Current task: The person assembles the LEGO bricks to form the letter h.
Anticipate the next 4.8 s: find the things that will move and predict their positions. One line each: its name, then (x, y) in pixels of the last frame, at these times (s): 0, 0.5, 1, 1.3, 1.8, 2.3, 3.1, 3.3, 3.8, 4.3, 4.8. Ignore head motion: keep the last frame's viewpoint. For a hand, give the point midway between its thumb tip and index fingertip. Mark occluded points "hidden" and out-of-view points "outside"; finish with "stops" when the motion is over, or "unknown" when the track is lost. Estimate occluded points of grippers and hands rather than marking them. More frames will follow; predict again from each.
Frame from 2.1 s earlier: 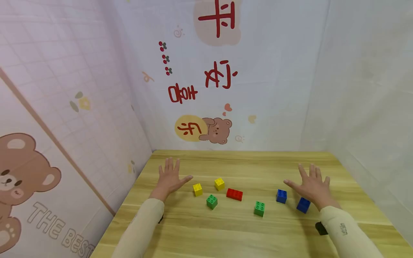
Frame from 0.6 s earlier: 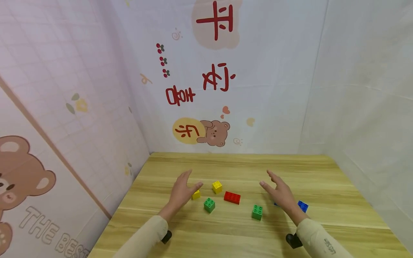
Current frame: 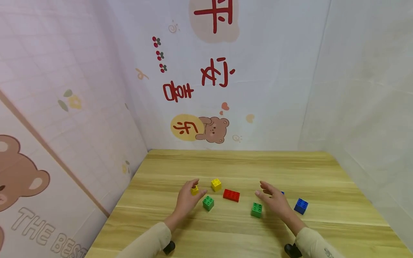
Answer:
green square brick: (208, 203) (208, 203) (208, 203) (208, 202) (208, 202) (209, 200) (213, 188) (215, 188) (218, 190) (221, 195) (223, 197)
green square brick: (257, 209) (257, 209) (257, 209) (257, 210) (255, 210) (247, 208) (232, 206) (229, 205) (224, 205) stops
left hand: (202, 186) (207, 195) (208, 203) (208, 205) (208, 205) (208, 202) (213, 189) (215, 188) (218, 191) (220, 196) (222, 199)
right hand: (259, 188) (261, 197) (261, 209) (260, 212) (257, 211) (249, 209) (235, 207) (232, 207) (227, 206) stops

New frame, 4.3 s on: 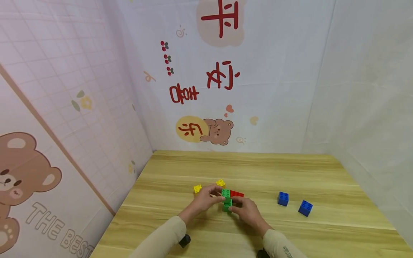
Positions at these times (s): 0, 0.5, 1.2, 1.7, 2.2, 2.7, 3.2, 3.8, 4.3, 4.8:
left hand: (225, 196) (227, 199) (228, 200) (228, 200) (228, 201) (228, 202) (223, 195) (226, 182) (231, 169) (250, 163)
right hand: (229, 206) (229, 206) (229, 207) (229, 207) (229, 206) (230, 208) (237, 205) (259, 189) (271, 178) (290, 178)

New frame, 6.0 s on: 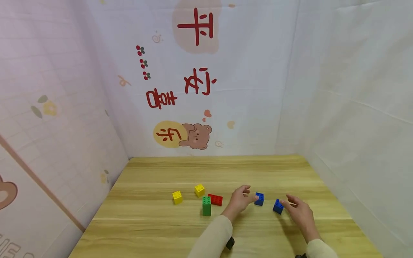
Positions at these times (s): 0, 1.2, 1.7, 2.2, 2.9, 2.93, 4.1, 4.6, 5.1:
blue square brick: (259, 199) (259, 198) (254, 200) (251, 200) (251, 203) (251, 203) (248, 204) (246, 205) (245, 205)
blue square brick: (278, 206) (278, 205) (272, 201) (260, 191) (251, 194) (251, 194) (248, 196) stops
left hand: (255, 193) (259, 199) (255, 202) (252, 202) (251, 203) (251, 203) (249, 203) (247, 204) (244, 201)
right hand: (286, 199) (282, 207) (276, 201) (264, 191) (254, 194) (254, 194) (251, 196) (248, 197) (252, 198)

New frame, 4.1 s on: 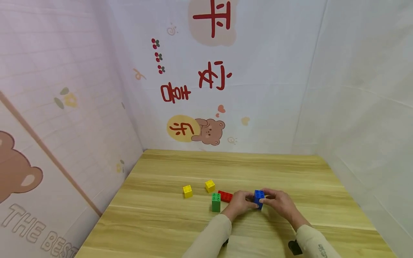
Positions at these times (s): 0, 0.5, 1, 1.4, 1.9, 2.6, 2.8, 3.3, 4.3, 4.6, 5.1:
left hand: (259, 204) (257, 204) (255, 201) (254, 190) (239, 172) (219, 168) (213, 169) (207, 175) (214, 197) (215, 199) (217, 200)
right hand: (262, 197) (259, 198) (263, 199) (265, 193) (263, 183) (241, 176) (236, 178) (229, 188) (232, 198) stops

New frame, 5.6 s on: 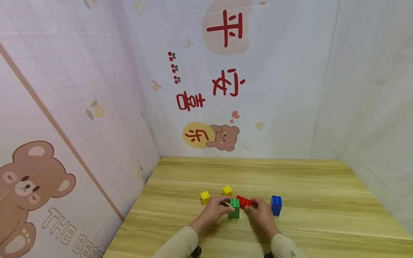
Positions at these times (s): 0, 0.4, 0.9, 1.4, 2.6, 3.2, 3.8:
green square brick: (235, 205) (235, 205) (235, 204) (239, 202) (260, 198) (264, 199) (264, 201)
green square brick: (235, 214) (235, 214) (236, 214) (239, 212) (258, 207) (262, 208) (263, 209)
long red brick: (244, 202) (241, 197) (242, 189) (250, 181) (274, 183) (270, 191) (270, 193)
left hand: (235, 207) (235, 207) (236, 205) (238, 205) (260, 200) (264, 201) (263, 197)
right hand: (249, 206) (246, 202) (248, 193) (256, 184) (280, 185) (276, 193) (276, 196)

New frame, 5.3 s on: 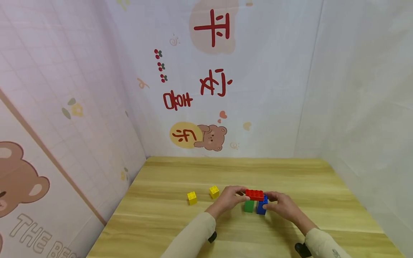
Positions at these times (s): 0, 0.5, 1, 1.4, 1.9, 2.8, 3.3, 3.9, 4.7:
green square brick: (250, 202) (250, 203) (250, 203) (249, 204) (239, 203) (229, 204) stops
green square brick: (248, 209) (249, 208) (248, 209) (248, 210) (238, 208) (228, 210) stops
blue square brick: (261, 211) (262, 211) (261, 211) (261, 211) (251, 210) (241, 211) stops
blue square brick: (264, 202) (264, 201) (264, 201) (263, 202) (253, 200) (243, 201) stops
long red brick: (255, 195) (255, 195) (255, 196) (254, 196) (244, 194) (234, 196) stops
left hand: (251, 197) (251, 197) (251, 198) (250, 199) (240, 197) (229, 198) (229, 198) (229, 198) (218, 191)
right hand: (263, 201) (260, 197) (261, 198) (260, 199) (249, 197) (240, 199) (243, 201) stops

